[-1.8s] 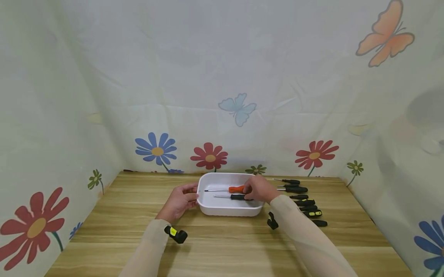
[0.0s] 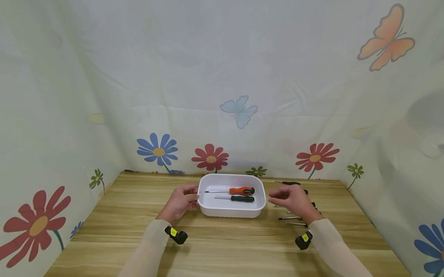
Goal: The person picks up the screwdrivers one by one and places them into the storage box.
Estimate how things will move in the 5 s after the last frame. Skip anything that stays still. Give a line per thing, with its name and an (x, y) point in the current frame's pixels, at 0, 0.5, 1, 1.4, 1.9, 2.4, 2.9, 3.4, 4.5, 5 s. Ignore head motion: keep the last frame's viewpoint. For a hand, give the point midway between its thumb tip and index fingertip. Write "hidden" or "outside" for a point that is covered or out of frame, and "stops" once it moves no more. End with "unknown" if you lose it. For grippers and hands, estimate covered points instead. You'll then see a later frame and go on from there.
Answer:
right hand: (263, 196) (275, 201) (290, 203) (305, 203) (319, 208) (322, 214) (318, 219) (313, 220) (309, 224) (310, 225)

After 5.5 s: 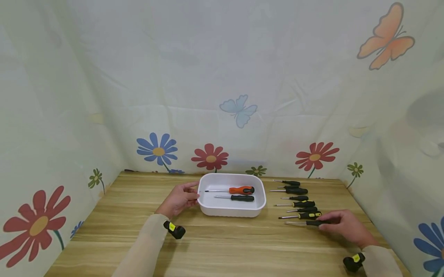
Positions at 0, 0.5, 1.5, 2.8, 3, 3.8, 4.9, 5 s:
black-handled screwdriver: (309, 222) (307, 212) (293, 199) (261, 193) (257, 193) (246, 194) (240, 197) (239, 198)
right hand: (311, 221) (309, 210) (295, 198) (264, 192) (261, 191) (250, 193) (242, 195) (241, 196)

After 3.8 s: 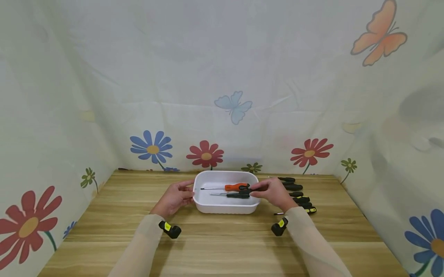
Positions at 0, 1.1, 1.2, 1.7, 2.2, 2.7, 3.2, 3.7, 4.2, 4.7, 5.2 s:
black-handled screwdriver: (241, 191) (236, 195) (235, 195) (233, 198) stops
right hand: (245, 190) (238, 193) (237, 193) (236, 197) (235, 199) (236, 200) (237, 200) (237, 199) (239, 193) (247, 190) (258, 189)

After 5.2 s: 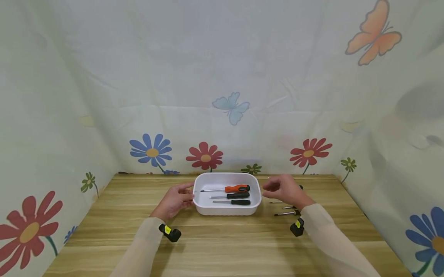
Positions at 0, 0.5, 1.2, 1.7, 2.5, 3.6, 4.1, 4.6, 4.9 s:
right hand: (257, 190) (269, 195) (289, 198) (304, 202) (306, 204) (300, 205) (299, 206) stops

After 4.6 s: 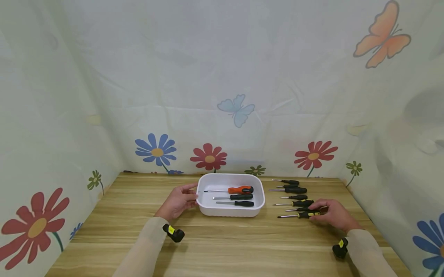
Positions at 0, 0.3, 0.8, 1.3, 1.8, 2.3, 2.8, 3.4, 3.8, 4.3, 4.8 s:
black and yellow screwdriver: (301, 215) (301, 215) (300, 215) (300, 215) (299, 217) (299, 210) (296, 202) (292, 195) (286, 190) (277, 187) (268, 187)
right hand: (302, 212) (302, 212) (303, 214) (302, 216) (300, 216) (300, 211) (299, 202) (294, 195) (289, 192) (281, 189) (271, 188)

